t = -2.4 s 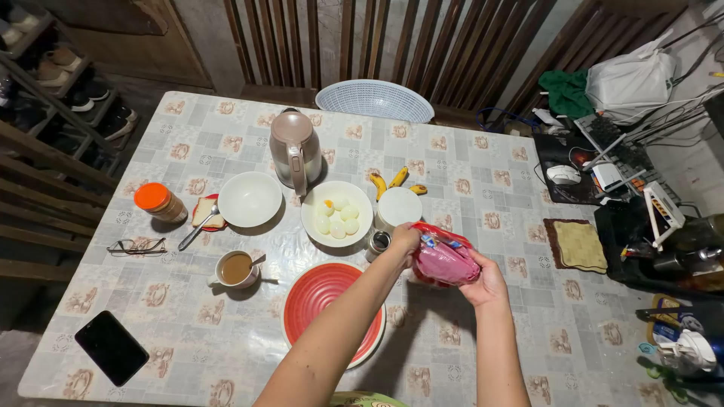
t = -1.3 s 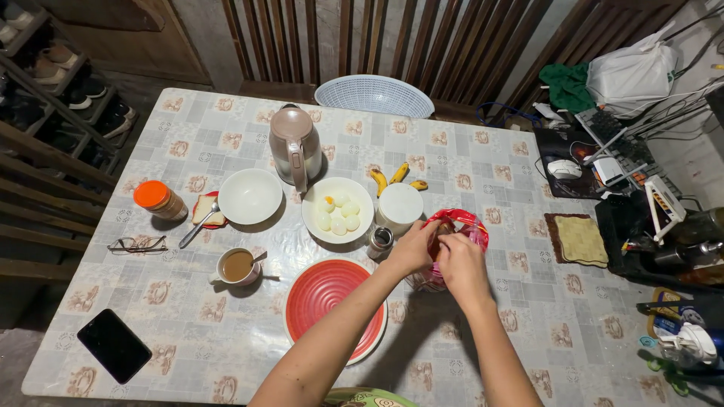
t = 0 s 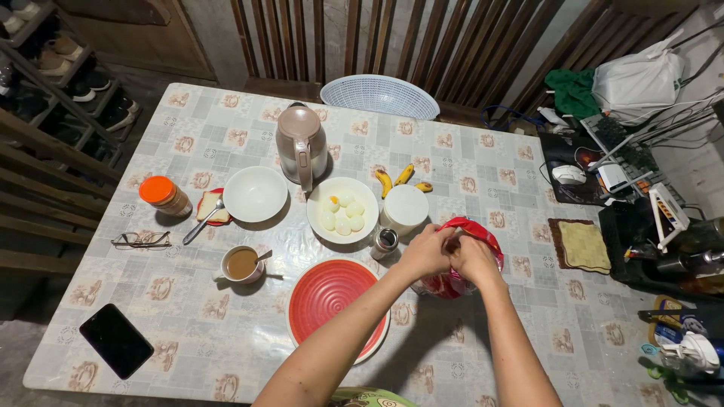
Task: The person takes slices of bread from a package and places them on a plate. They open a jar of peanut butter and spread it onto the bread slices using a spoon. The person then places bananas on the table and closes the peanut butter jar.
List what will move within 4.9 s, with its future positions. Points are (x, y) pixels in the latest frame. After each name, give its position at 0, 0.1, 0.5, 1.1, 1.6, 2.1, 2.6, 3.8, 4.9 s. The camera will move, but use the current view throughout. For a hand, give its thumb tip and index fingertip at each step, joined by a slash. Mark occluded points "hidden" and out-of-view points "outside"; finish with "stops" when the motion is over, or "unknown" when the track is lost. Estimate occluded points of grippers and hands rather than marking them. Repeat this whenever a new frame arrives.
white bread slice: hidden (453, 249) (466, 238) (339, 289) (327, 284) stops
white bread slice: hidden hidden (475, 230) (344, 291) hidden hidden hidden hidden hidden
left hand: (447, 261)/(454, 232) (445, 253)/(454, 236) (424, 229)/(448, 213) (371, 234)/(377, 228) (404, 248)/(408, 238) (443, 248)/(440, 216) (451, 249)/(455, 225) (460, 233)/(459, 214) (462, 225)/(462, 222)
right hand: (448, 256)/(452, 243) (449, 263)/(454, 248) (483, 249)/(491, 230) (343, 284)/(348, 279) (368, 305)/(372, 295) (446, 244)/(449, 241) (452, 249)/(457, 245) (455, 242)/(452, 243) (537, 300)/(542, 262)

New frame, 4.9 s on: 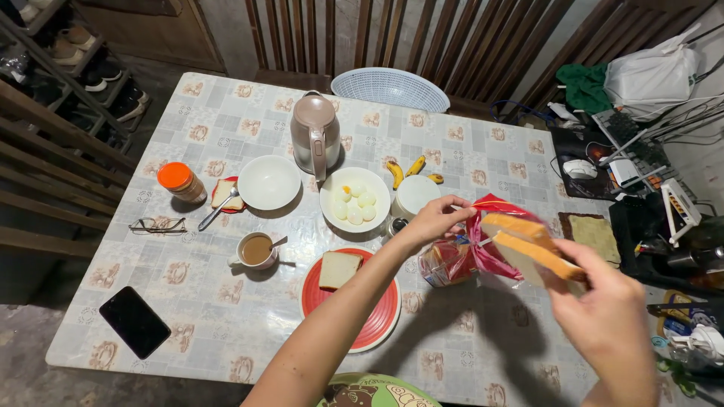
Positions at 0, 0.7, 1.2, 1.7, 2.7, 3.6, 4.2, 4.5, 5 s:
red plastic bread bag: (475, 243) (499, 243) (499, 243) (499, 243) (482, 258) (494, 207) (480, 208) stops
white bread slice: (338, 269) (348, 270) (348, 272) (333, 285) (320, 288) (337, 296) (334, 294) (327, 291) (309, 293)
pair of white bread slices: (529, 251) (389, 286) (373, 287) (367, 281) (376, 282) (376, 282) (367, 284) (361, 281) (351, 281)
left hand: (474, 211)/(473, 209) (351, 273)/(345, 252) (339, 277)/(347, 247) (338, 312)/(322, 271) (373, 285)/(371, 272) (353, 272)/(351, 259) (337, 274)/(328, 276) (323, 303)/(324, 287) (291, 318)/(293, 311)
right hand: (549, 280)/(554, 243) (386, 284)/(389, 262) (374, 315)/(383, 263) (381, 304)/(377, 256) (446, 259)/(488, 233) (458, 217)/(489, 174) (377, 270)/(373, 263) (353, 296)/(344, 288) (332, 294)/(330, 281)

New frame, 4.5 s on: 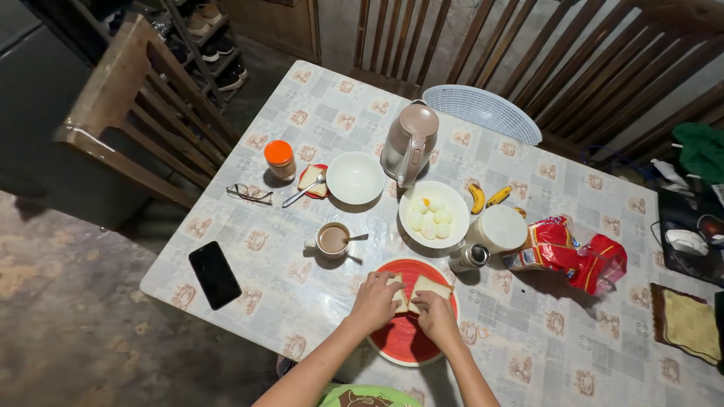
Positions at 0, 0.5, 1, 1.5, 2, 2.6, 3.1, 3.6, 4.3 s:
white bread slice: (395, 294) (384, 292) (379, 295) (376, 291) stops
peanut butter jar: (282, 164) (282, 164) (282, 164) (282, 164) (282, 164) (277, 166) (278, 218) (317, 277) (308, 282)
orange jar lid: (278, 151) (278, 151) (278, 151) (278, 151) (278, 151) (277, 154) (282, 212) (323, 276) (310, 284)
left hand: (396, 304)/(400, 289) (366, 310)/(368, 303) (316, 290)/(346, 282) (327, 304)/(339, 299) (311, 248)/(317, 241) (284, 172)/(262, 149) (273, 231)/(279, 200) (297, 292)/(316, 260) (291, 195)/(281, 191)
right hand: (424, 306)/(416, 296) (404, 298)/(404, 286) (402, 317)/(406, 297) (380, 332)/(386, 320) (376, 306)/(389, 295) (401, 303)/(411, 295) (381, 296)/(388, 288) (356, 295)/(362, 287) (372, 314)/(377, 309)

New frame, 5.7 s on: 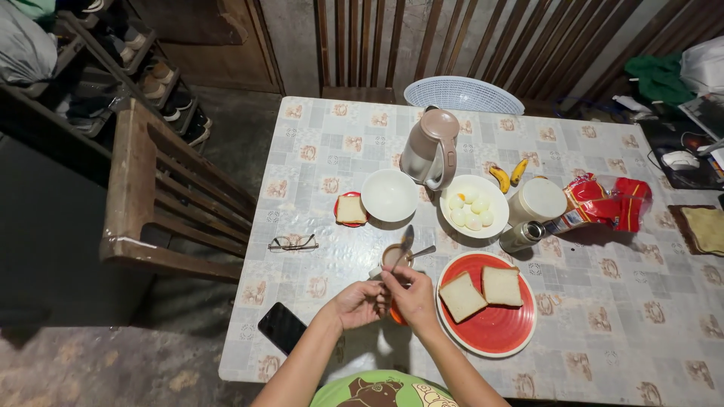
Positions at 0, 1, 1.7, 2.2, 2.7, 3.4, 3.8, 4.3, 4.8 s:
peanut butter jar: (397, 312) (399, 324) (386, 326) (380, 343) (373, 310) (375, 310) (378, 308) stops
orange jar lid: (397, 314) (407, 315) (405, 322) (409, 348) (414, 316) (408, 320) stops
large metal spoon: (400, 253) (411, 297) (422, 303) (404, 333) (424, 300) (420, 309) (409, 311) (396, 312) (396, 312)
left hand: (380, 290)/(386, 288) (401, 351)/(394, 310) (386, 352)/(388, 307) (368, 371)/(381, 337) (377, 333)/(375, 292) (384, 327)/(376, 291) (384, 327)/(378, 290) (382, 373)/(383, 360) (472, 354)/(445, 350)
right hand: (385, 275)/(383, 271) (391, 325)/(420, 316) (399, 329)/(420, 328) (412, 377)/(410, 330) (404, 336)/(422, 302) (442, 318)/(440, 313) (422, 314)/(421, 309) (438, 322)/(438, 311) (473, 346)/(472, 338)

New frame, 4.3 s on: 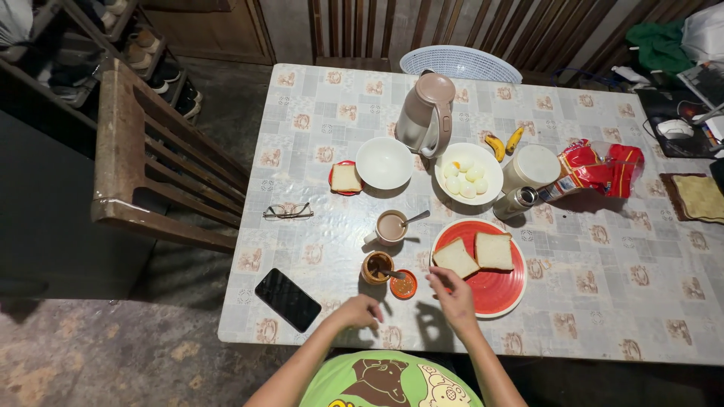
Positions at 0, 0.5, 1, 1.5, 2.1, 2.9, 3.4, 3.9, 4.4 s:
left hand: (377, 329)/(377, 318) (461, 297)/(435, 294) (473, 294)/(444, 287) (491, 276)/(479, 277) (481, 255)/(465, 258) (456, 298)/(452, 292) (493, 292)/(472, 229) (441, 239)/(462, 244) (452, 265)/(448, 269)
right hand: (430, 277)/(430, 268) (464, 300)/(463, 294) (466, 299)/(465, 298) (476, 280)/(474, 279) (468, 266)/(471, 259) (479, 259)/(479, 253) (487, 251)/(471, 254) (476, 261)/(475, 256) (478, 258)/(480, 261)

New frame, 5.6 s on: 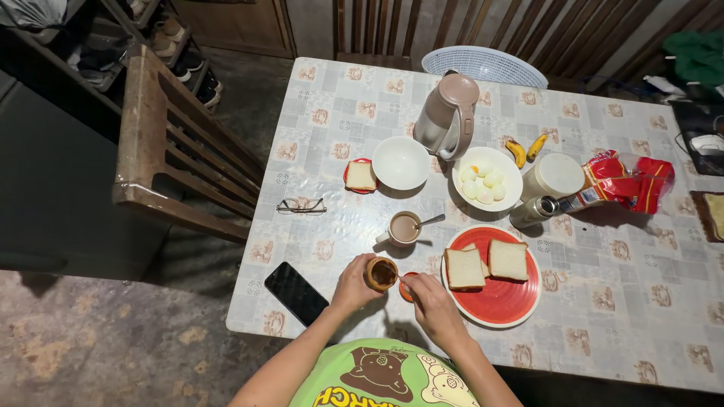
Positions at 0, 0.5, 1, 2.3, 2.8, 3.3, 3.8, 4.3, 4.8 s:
white bread slice: (464, 269) (464, 269) (464, 269) (464, 269) (464, 269) (471, 267) (492, 263) (517, 239) (507, 237)
large metal spoon: (397, 279) (393, 282) (401, 281) (478, 268) (489, 280) (488, 275) (509, 267) (544, 246) (544, 264)
left hand: (384, 291)/(374, 258) (385, 288)/(376, 255) (385, 290)/(377, 257) (393, 287)/(363, 261) (447, 282)/(431, 268) (458, 265)/(446, 266) (467, 253)/(484, 249) (489, 234)/(511, 228) (480, 233)/(497, 225)
right hand: (414, 295)/(404, 278) (408, 298)/(397, 285) (407, 285)/(401, 282) (516, 285)/(501, 281) (507, 292)/(506, 285) (513, 292)/(506, 283) (537, 278)/(533, 280) (574, 266)/(569, 262) (565, 286)/(562, 280)

